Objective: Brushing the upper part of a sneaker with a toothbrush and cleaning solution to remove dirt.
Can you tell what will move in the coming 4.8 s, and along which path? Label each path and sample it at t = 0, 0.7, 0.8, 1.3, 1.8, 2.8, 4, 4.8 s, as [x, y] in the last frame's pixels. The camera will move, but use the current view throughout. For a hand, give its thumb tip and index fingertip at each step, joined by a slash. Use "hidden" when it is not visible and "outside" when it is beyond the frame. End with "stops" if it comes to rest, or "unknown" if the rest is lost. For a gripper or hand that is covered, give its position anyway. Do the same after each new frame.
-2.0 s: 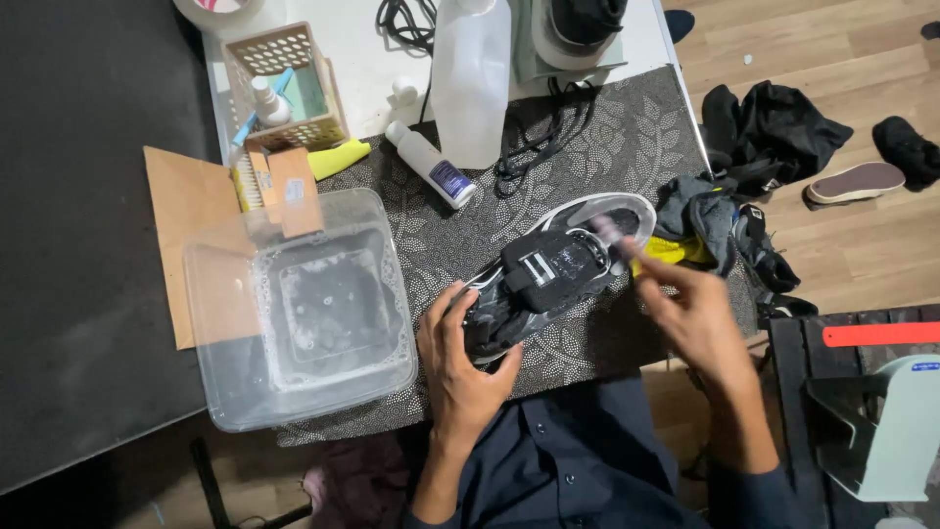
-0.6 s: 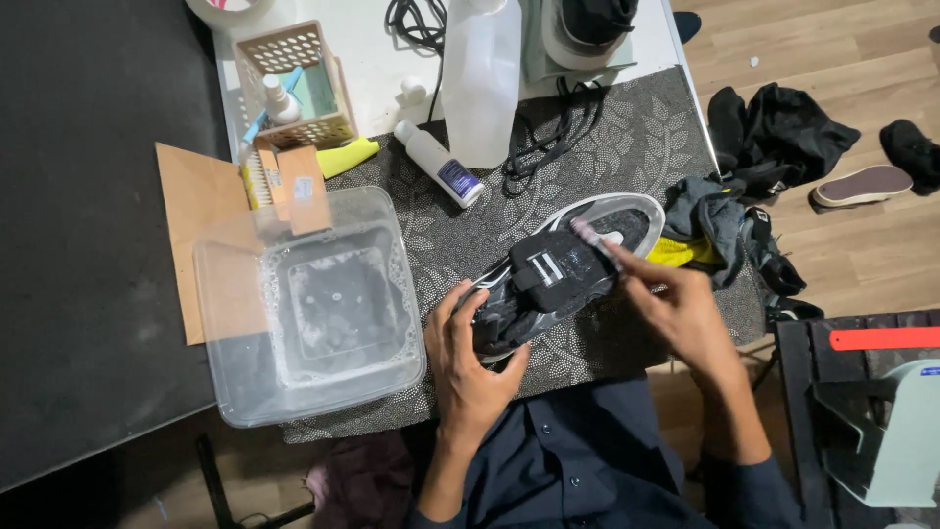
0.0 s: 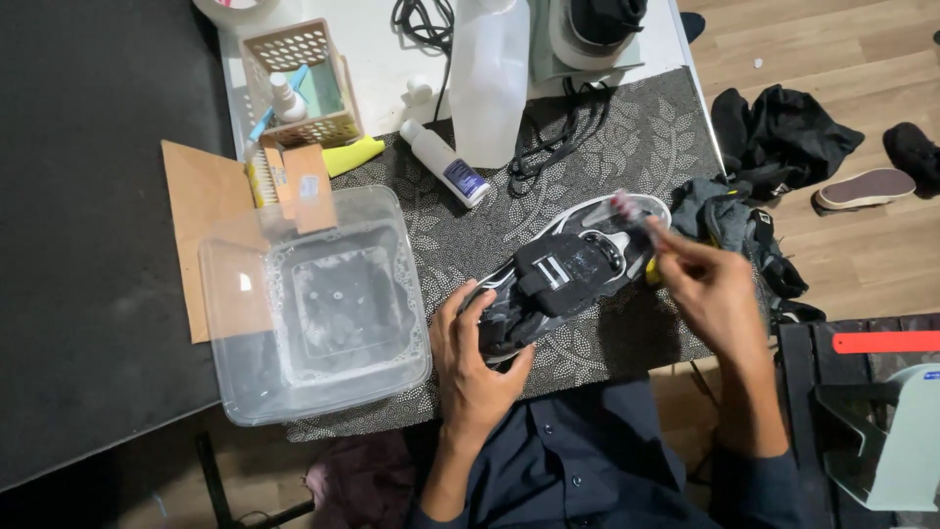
toothbrush with red and white bristles: [643, 219] [665, 215] [675, 220] [684, 225] [691, 245] [695, 247] [661, 234] [666, 231]
right hand: [664, 261]/[652, 227] [682, 250]/[674, 217] [689, 252]/[682, 220] [699, 257]/[691, 223] [713, 276]/[702, 246] [711, 281]/[704, 248] [668, 272]/[664, 233] [669, 272]/[668, 229]

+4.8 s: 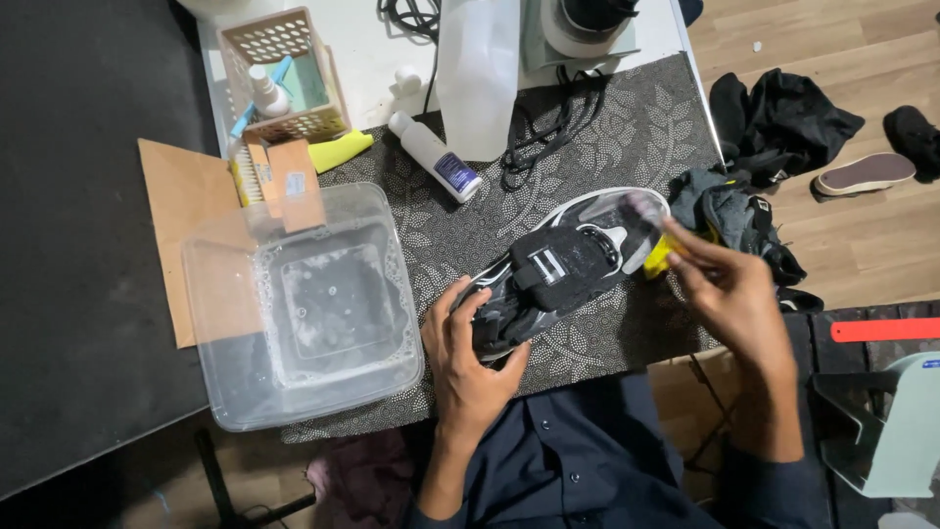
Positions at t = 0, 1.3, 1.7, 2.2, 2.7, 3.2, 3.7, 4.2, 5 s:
toothbrush with red and white bristles: [662, 223] [591, 242] [605, 226] [609, 227] [665, 212] [613, 240] [606, 247] [587, 247] [582, 249]
right hand: [666, 266]/[665, 221] [612, 276]/[599, 240] [613, 263]/[606, 229] [616, 265]/[611, 229] [672, 245]/[673, 211] [636, 279]/[624, 246] [625, 281]/[611, 247] [607, 285]/[594, 254] [594, 283]/[580, 250]

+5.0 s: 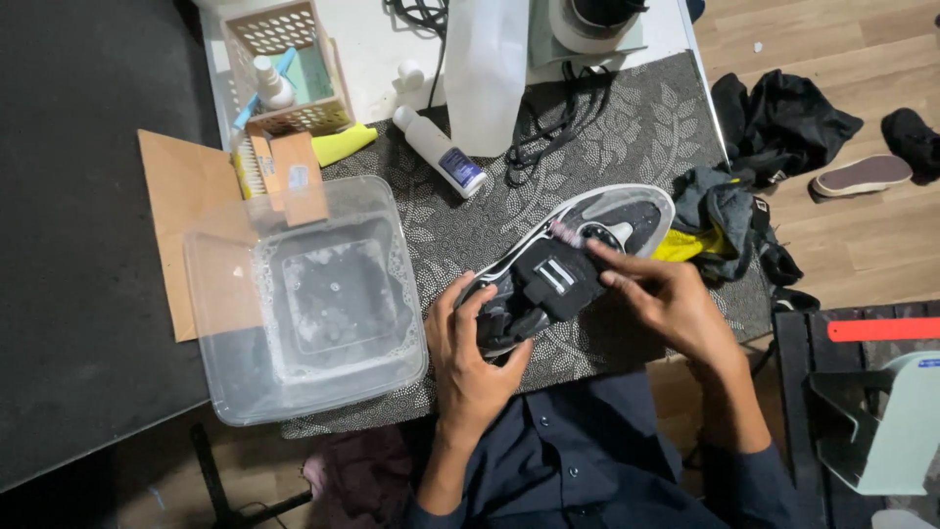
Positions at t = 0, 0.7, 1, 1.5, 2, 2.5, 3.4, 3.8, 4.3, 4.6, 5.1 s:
toothbrush with red and white bristles: [585, 245] [587, 250] [588, 248] [643, 221] [626, 221] [664, 204] [669, 216] [668, 211] [654, 215] [627, 215] [611, 223]
left hand: [527, 330]/[494, 287] [526, 331]/[495, 288] [525, 332]/[493, 288] [524, 327]/[491, 290] [525, 332]/[495, 289] [549, 332]/[506, 293] [545, 336]/[506, 293] [562, 340]/[513, 278] [545, 334]/[513, 267] stops
right hand: [597, 280]/[583, 246] [609, 281]/[592, 253] [610, 279]/[593, 251] [657, 265]/[646, 220] [635, 252]/[622, 219] [691, 238]/[674, 201] [689, 250]/[675, 213] [688, 244]/[675, 206] [665, 246]/[653, 225] [650, 246]/[632, 215] [627, 261]/[615, 233]

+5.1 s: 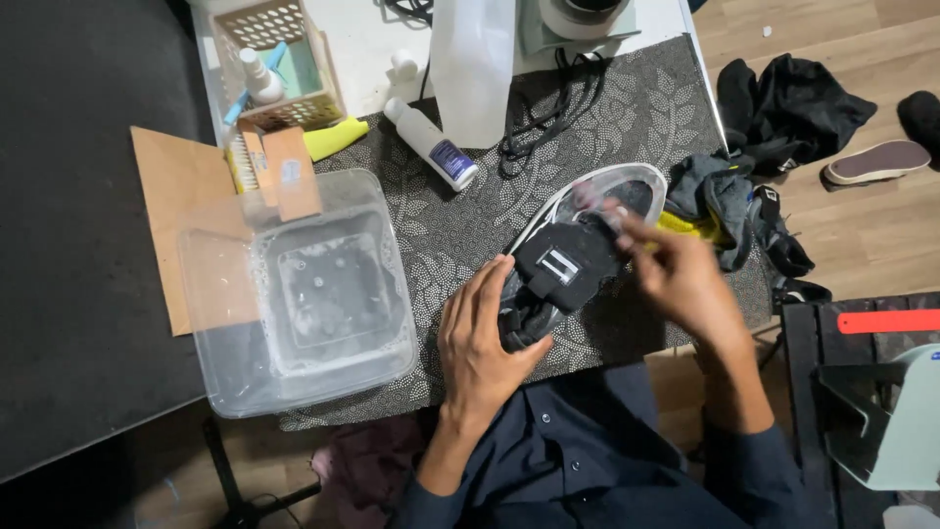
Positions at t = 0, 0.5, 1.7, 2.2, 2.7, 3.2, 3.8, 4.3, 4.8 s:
toothbrush with red and white bristles: [608, 215] [575, 235] [571, 247] [581, 241] [666, 184] [662, 186] [651, 243] [659, 199] [633, 238]
right hand: [625, 253]/[612, 225] [640, 240]/[624, 214] [590, 279]/[564, 249] [600, 269]/[576, 243] [686, 217]/[676, 185] [679, 222]/[672, 185] [684, 277]/[661, 247] [679, 233]/[665, 201] [661, 273]/[637, 236]

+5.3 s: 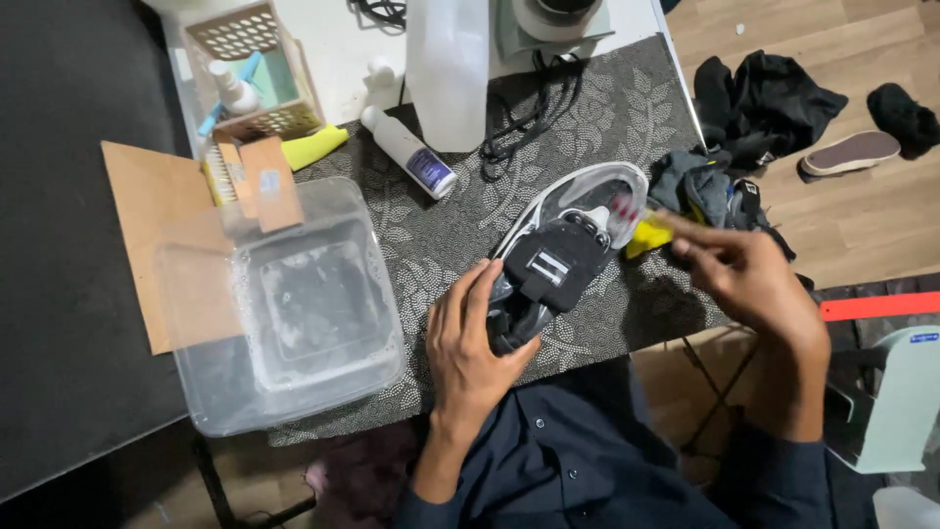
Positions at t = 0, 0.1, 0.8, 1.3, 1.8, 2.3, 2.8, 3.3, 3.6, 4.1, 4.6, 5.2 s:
toothbrush with red and white bristles: [645, 216] [641, 202] [638, 219] [640, 208] [624, 202] [597, 226] [631, 202] [594, 227] [617, 211] [602, 221] [617, 209] [615, 210]
right hand: [675, 250]/[660, 223] [663, 241]/[651, 202] [665, 247]/[652, 218] [662, 239]/[646, 212] [638, 242]/[624, 201] [612, 261]/[599, 227] [644, 241]/[641, 201] [617, 266]/[605, 231] [637, 251]/[624, 215] [624, 260]/[610, 223] [632, 249]/[623, 209] [632, 251]/[621, 209]

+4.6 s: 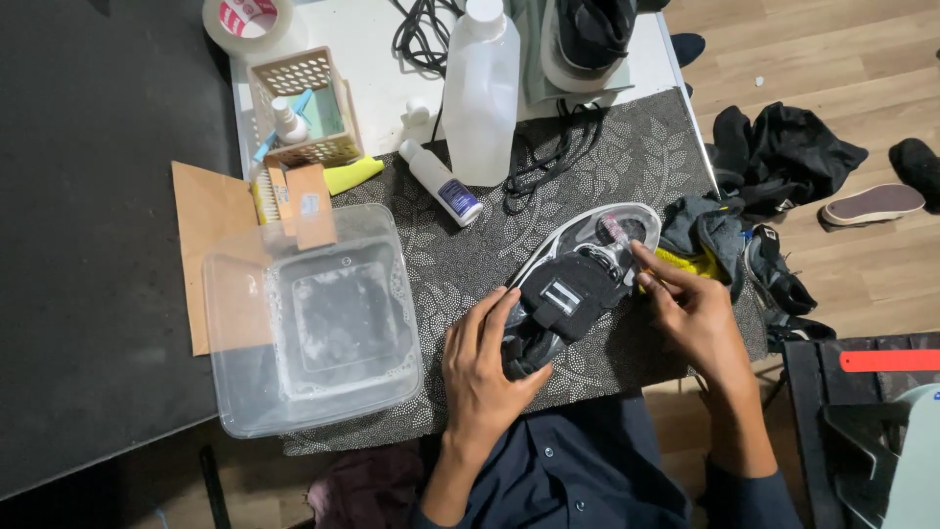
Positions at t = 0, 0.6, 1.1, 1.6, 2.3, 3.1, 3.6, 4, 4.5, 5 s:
toothbrush with red and white bristles: [630, 245] [627, 246] [612, 257] stops
right hand: [643, 284]/[636, 245] [642, 286]/[633, 245] [632, 292]/[620, 259] stops

